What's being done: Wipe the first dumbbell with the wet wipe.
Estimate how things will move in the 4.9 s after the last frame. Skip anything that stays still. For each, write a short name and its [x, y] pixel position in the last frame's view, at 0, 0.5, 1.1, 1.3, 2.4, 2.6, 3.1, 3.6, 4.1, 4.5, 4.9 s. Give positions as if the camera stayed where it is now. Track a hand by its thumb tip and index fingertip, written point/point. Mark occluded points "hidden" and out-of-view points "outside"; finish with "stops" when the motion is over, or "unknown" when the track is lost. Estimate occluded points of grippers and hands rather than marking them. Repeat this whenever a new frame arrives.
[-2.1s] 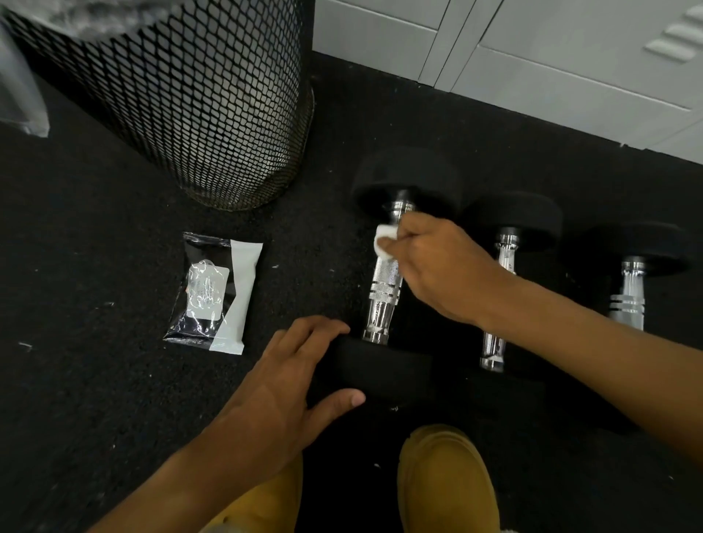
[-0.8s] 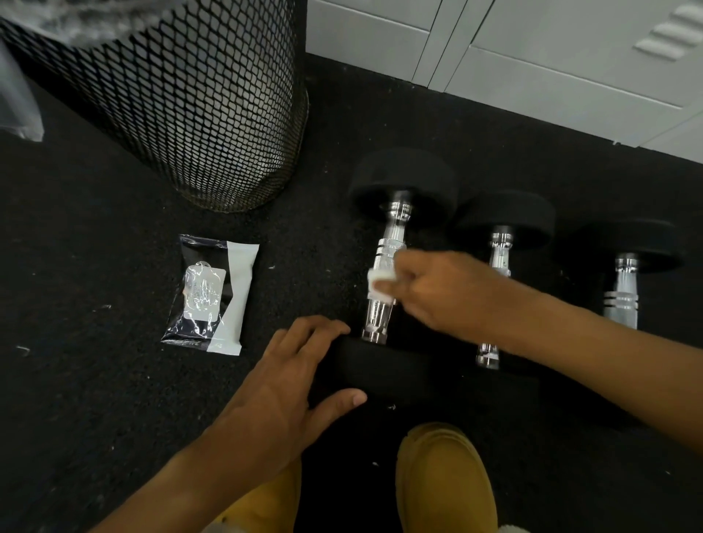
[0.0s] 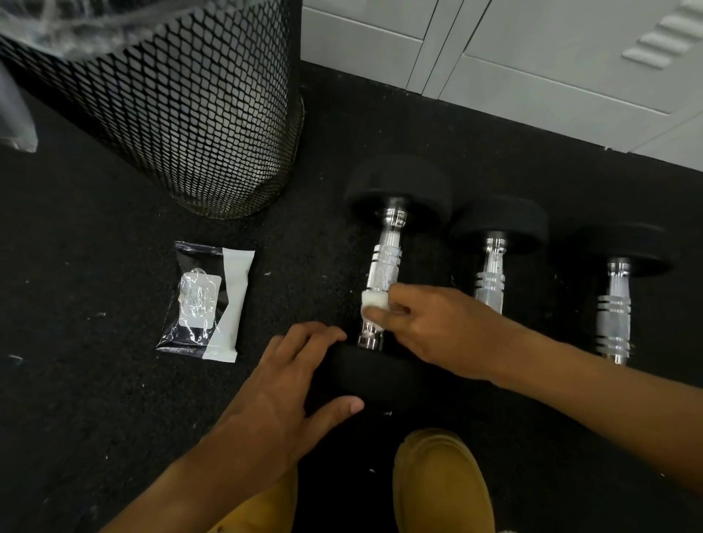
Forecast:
white wet wipe: [375, 304] [373, 251] [391, 226] [379, 295] [385, 276] [380, 278] [413, 246] [468, 249] [432, 246] [391, 243] [421, 249]
right hand: [401, 338]/[373, 318] [374, 263]/[368, 265] [398, 238]/[383, 219] [389, 307]/[368, 297] [379, 280]/[362, 246] [379, 281]/[368, 269] [407, 231]/[392, 220] [468, 223]/[452, 213] [434, 227]/[425, 208] [394, 241]/[382, 219] [415, 238]/[403, 244]

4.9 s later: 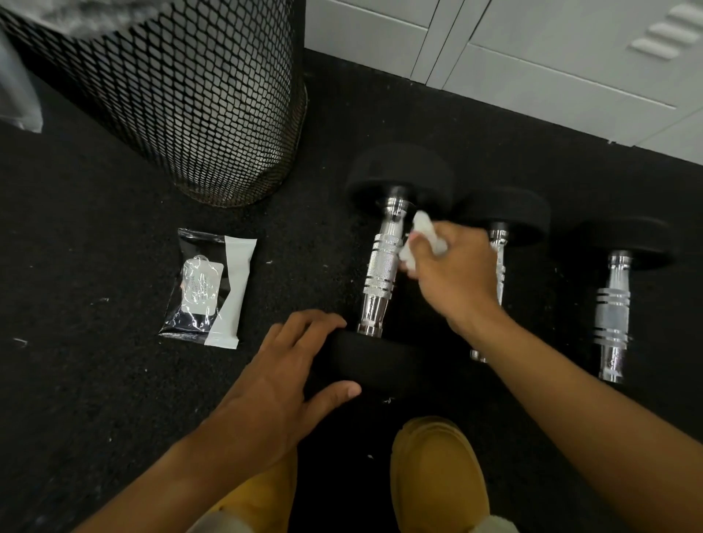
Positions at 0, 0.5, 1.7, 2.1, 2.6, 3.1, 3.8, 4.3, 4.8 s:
white wet wipe: [422, 238] [403, 290] [392, 321] [402, 237] [395, 284] [389, 321] [402, 287] [399, 247] [386, 318]
right hand: [416, 228]/[404, 234] [398, 281]/[391, 285] [385, 313]/[371, 304] [393, 237]/[380, 217] [393, 288]/[372, 273] [381, 320]/[368, 316] [404, 287]/[391, 277] [395, 250]/[375, 232] [392, 319]/[374, 315]

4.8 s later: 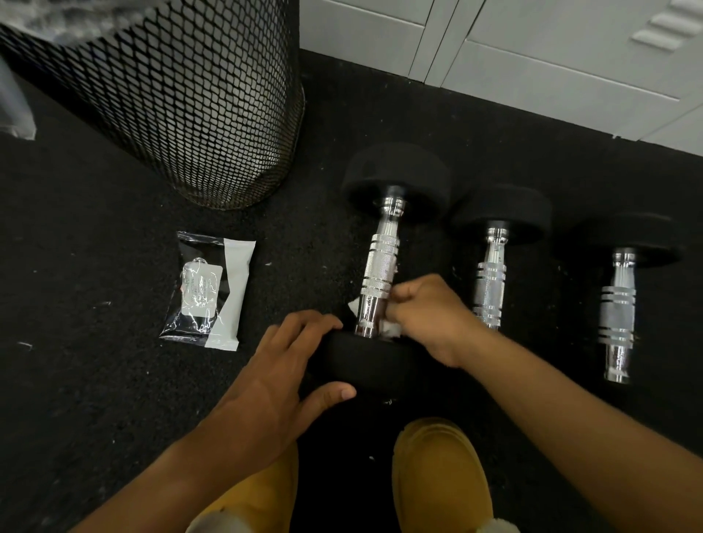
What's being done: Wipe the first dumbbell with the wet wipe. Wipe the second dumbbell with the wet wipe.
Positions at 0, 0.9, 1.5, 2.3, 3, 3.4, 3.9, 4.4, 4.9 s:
white wet wipe: [386, 319] [365, 292] [388, 318] [430, 326] hidden [666, 299] [526, 258] [494, 270] [493, 320]
left hand: [359, 388]/[349, 322] [358, 390]/[349, 322] [356, 391]/[347, 322] [368, 398]/[365, 330] outside/[690, 390] [521, 424]/[540, 342] [490, 396]/[509, 338] stops
right hand: [391, 320]/[373, 316] [385, 308]/[365, 289] [384, 323]/[369, 310] [446, 325]/[416, 303] unknown

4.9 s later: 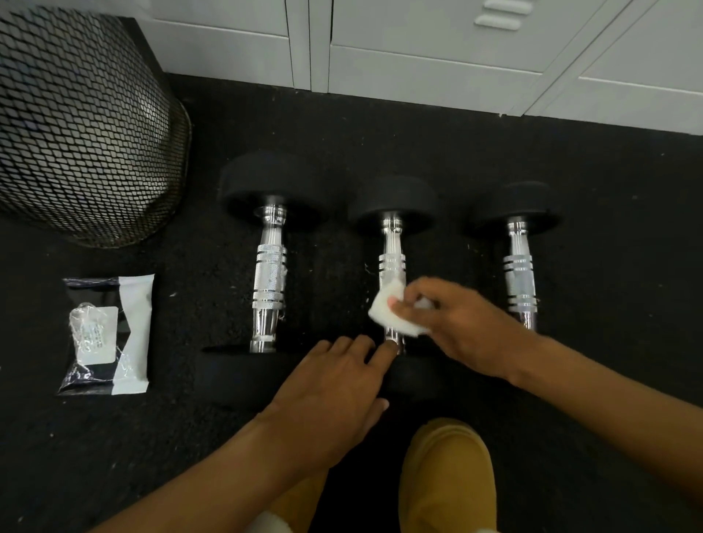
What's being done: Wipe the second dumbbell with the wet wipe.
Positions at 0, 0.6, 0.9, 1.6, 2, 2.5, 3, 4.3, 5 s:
white wet wipe: [395, 310] [387, 237] [402, 330] [391, 321] [387, 243] [399, 332] [387, 273] [383, 253] [375, 242]
left hand: [397, 386]/[406, 324] [400, 389]/[407, 323] [385, 407]/[387, 348] [380, 419]/[378, 356] [385, 399]/[384, 339] [386, 404]/[386, 346] [382, 408]/[382, 346] [382, 405]/[382, 345] [389, 397]/[390, 338]
right hand: [407, 310]/[391, 310] [407, 260]/[392, 231] [412, 339]/[389, 334] [410, 330]/[375, 329] [415, 257]/[382, 240] [418, 335]/[375, 335] [400, 287]/[366, 270] [395, 254]/[366, 234] [390, 239]/[375, 230]

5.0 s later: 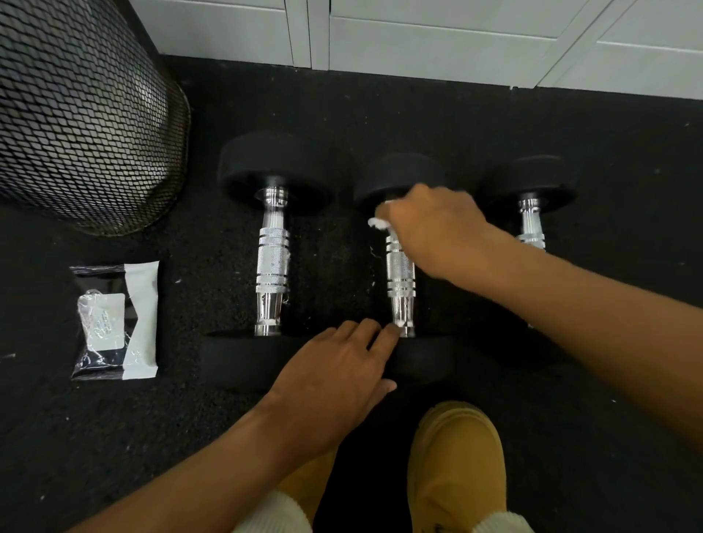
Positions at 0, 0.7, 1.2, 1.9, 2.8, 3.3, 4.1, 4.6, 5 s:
white wet wipe: [380, 223] [399, 270] [404, 222] [408, 315] [401, 302] [401, 270] [400, 243] [430, 242] [422, 261]
right hand: [395, 219]/[380, 211] [418, 263]/[371, 246] [421, 234]/[414, 207] [423, 326]/[399, 321] [413, 312]/[393, 307] [417, 293]/[394, 279] [418, 267]/[397, 248] [437, 238]/[433, 251] [424, 261]/[414, 260]

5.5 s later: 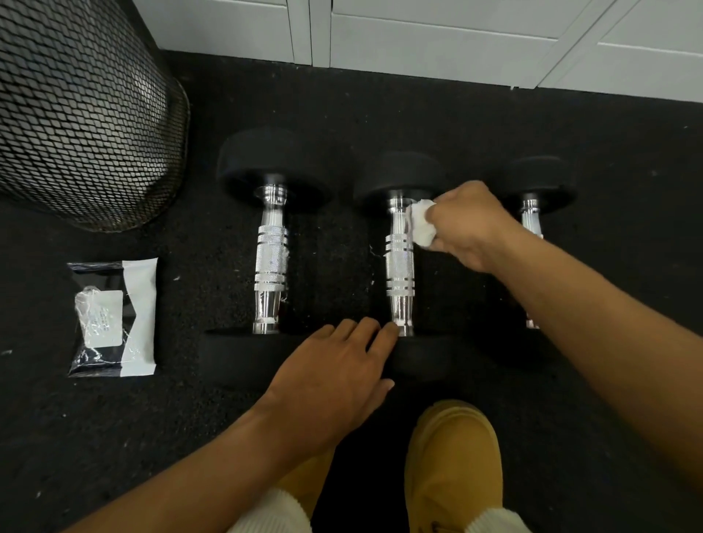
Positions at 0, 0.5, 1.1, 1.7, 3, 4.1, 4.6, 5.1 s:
white wet wipe: [422, 222] [424, 285] [423, 310] [424, 310] [423, 256] [384, 269] [408, 312] [411, 248]
right hand: [421, 224]/[416, 220] [425, 289]/[416, 293] [423, 319]/[417, 318] [421, 317]/[413, 305] [415, 251]/[409, 255] [403, 274]/[382, 262] [412, 315]/[392, 306] [413, 252]/[394, 239]

